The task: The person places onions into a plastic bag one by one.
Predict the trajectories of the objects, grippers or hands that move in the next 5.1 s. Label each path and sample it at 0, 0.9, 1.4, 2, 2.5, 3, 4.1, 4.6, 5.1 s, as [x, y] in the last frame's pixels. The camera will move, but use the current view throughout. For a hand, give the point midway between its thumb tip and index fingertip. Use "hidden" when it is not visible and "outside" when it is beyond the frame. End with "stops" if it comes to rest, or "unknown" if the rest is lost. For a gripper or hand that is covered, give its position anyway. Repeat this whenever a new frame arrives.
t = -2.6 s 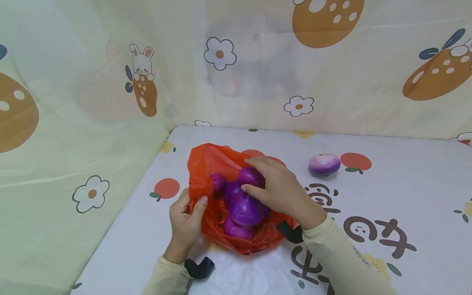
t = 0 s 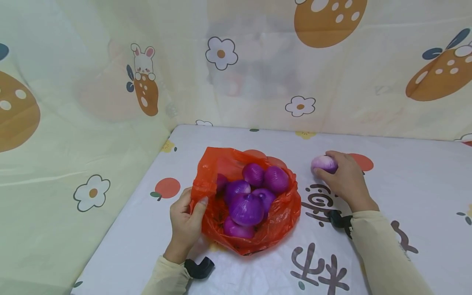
pale purple and white onion: [324, 165] [325, 161] [323, 156] [320, 154] [315, 153] [307, 153] [278, 162] [264, 170] [260, 173]
right hand: [325, 161] [325, 157] [324, 153] [321, 150] [317, 150] [309, 151] [278, 161] [267, 170] [262, 173]

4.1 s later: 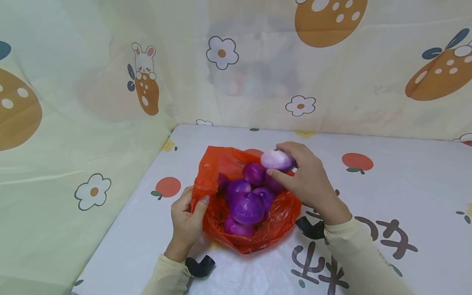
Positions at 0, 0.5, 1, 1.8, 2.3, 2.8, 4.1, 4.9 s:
pale purple and white onion: [278, 161] [265, 169] [261, 172] [257, 176] [258, 175] [258, 176] [259, 176] hidden
right hand: [279, 160] [267, 169] [263, 172] [263, 172] [267, 169] stops

